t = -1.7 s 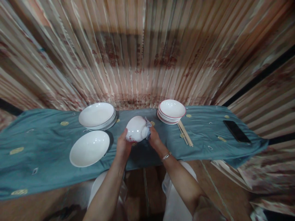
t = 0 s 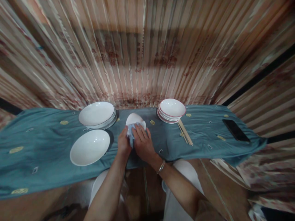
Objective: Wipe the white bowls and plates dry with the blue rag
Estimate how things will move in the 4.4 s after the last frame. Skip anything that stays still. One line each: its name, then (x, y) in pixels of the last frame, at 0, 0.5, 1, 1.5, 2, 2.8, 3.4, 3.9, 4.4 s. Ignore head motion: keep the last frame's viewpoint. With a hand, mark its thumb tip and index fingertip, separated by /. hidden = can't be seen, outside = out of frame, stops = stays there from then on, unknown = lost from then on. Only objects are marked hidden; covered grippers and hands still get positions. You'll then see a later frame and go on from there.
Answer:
white bowl with pink flower print: (135, 123) (136, 124) (140, 129) (140, 128) (135, 126) (130, 125) (133, 127) stops
blue rag: (132, 132) (135, 128) (142, 120) (150, 125) (149, 129) (146, 135) (141, 128) (143, 130) (143, 128)
left hand: (128, 126)/(130, 126) (131, 126)/(133, 126) (137, 128)/(138, 129) (132, 127)/(134, 128) (124, 126)/(130, 121) (119, 124)/(124, 118) (125, 125)/(131, 121) stops
right hand: (135, 139)/(130, 128) (137, 132)/(136, 120) (145, 124)/(141, 115) (149, 119)/(144, 118) (147, 122)/(144, 125) (148, 129)/(145, 133) (142, 133)/(139, 124) (147, 135)/(142, 127) (144, 136)/(138, 130)

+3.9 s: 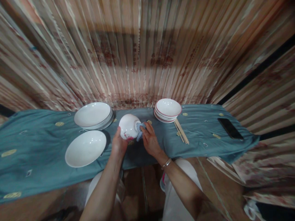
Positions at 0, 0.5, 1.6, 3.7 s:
white bowl with pink flower print: (130, 127) (130, 128) (138, 130) (140, 127)
blue rag: (140, 130) (140, 128) (143, 118) (144, 143)
left hand: (120, 125)/(125, 121) (121, 125)/(127, 122) (133, 129)/(134, 130) (140, 131)/(139, 137)
right hand: (144, 135)/(139, 127) (140, 136)/(134, 130) (145, 120)/(141, 115) (143, 130)/(138, 136)

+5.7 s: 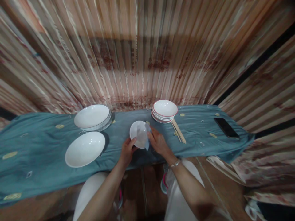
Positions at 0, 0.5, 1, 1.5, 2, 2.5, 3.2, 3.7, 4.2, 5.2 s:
blue rag: (147, 134) (139, 141) (142, 123) (134, 133) (144, 133) (139, 123) (142, 127) (139, 140) (136, 129) (145, 145)
left hand: (137, 138)/(137, 135) (136, 136)/(127, 130) (136, 136)/(131, 129) stops
right hand: (148, 133)/(145, 128) (141, 142)/(136, 142) (143, 128)/(140, 121) (135, 136)/(130, 137) (147, 136)/(144, 137) (141, 129)/(136, 123) (145, 132)/(142, 126) (143, 144)/(138, 142) (139, 138)/(134, 127) (146, 146)/(144, 147)

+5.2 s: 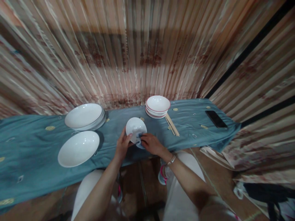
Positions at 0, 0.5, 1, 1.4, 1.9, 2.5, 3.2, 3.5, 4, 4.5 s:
white bowl with pink flower print: (136, 130) (137, 129) (136, 130) (136, 130) (135, 129) (136, 129) (135, 128) (133, 126) (139, 121) (157, 100)
blue rag: (140, 141) (142, 135) (140, 122) (131, 120) (133, 133) (138, 130) (132, 132) (142, 137) (150, 135) (155, 128)
left hand: (133, 133)/(126, 127) (134, 132)/(126, 126) (134, 134)/(127, 126) (133, 135)/(127, 126) (133, 134)/(127, 126) (134, 134)/(127, 126) (131, 133)/(126, 125) (129, 132)/(125, 126) (132, 127)/(131, 120) (147, 103)/(146, 99)
right hand: (141, 142)/(139, 143) (143, 138)/(142, 138) (142, 125)/(141, 119) (132, 125)/(129, 117) (133, 133)/(129, 134) (139, 134)/(136, 135) (130, 134)/(127, 132) (141, 132)/(138, 133) (150, 123)/(147, 119) unknown

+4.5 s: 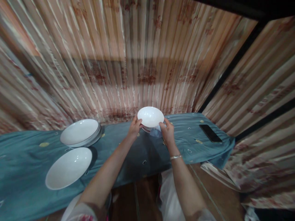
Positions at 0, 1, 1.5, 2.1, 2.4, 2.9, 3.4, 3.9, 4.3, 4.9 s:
white shallow bowl: (69, 168) (69, 168) (69, 168) (73, 170) (106, 152) (120, 148) (121, 146) (121, 145) stops
blue rag: (150, 144) (157, 131) (124, 164) (93, 181) (119, 172) (128, 140) (117, 154) (122, 138) (120, 152) (121, 138)
left hand: (142, 120)/(141, 116) (144, 121)/(141, 117) (79, 170)/(67, 163) (63, 185)/(56, 180) (96, 164)/(89, 155) (111, 150)/(110, 144) (111, 146)/(112, 141) (115, 146)/(114, 141) unknown

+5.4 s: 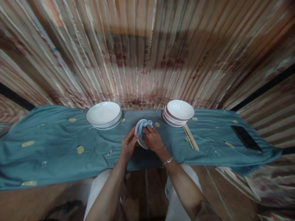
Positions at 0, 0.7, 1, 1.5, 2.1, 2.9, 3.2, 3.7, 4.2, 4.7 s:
white shallow bowl: (144, 134) (145, 134) (146, 133) (148, 136) (148, 137) (149, 137) (149, 136) (148, 137) (149, 137) (150, 139)
blue rag: (143, 126) (143, 135) (141, 139) (145, 128) (146, 137) (144, 136) (145, 129) (146, 135) (146, 142) (148, 127)
left hand: (138, 135)/(136, 128) (138, 135)/(135, 128) (139, 135)/(137, 128) (142, 138)/(140, 130) (142, 139)/(140, 130) (142, 136)/(140, 129) (142, 137)/(140, 128) (142, 137)/(140, 129) (142, 137)/(140, 129) (144, 138)/(142, 129)
right hand: (145, 134)/(142, 128) (143, 139)/(144, 140) (142, 141)/(140, 143) (144, 133)/(141, 130) (149, 136)/(149, 136) (144, 142)/(139, 138) (144, 138)/(139, 132) (148, 138)/(146, 139) (145, 144)/(143, 146) (147, 132)/(146, 125)

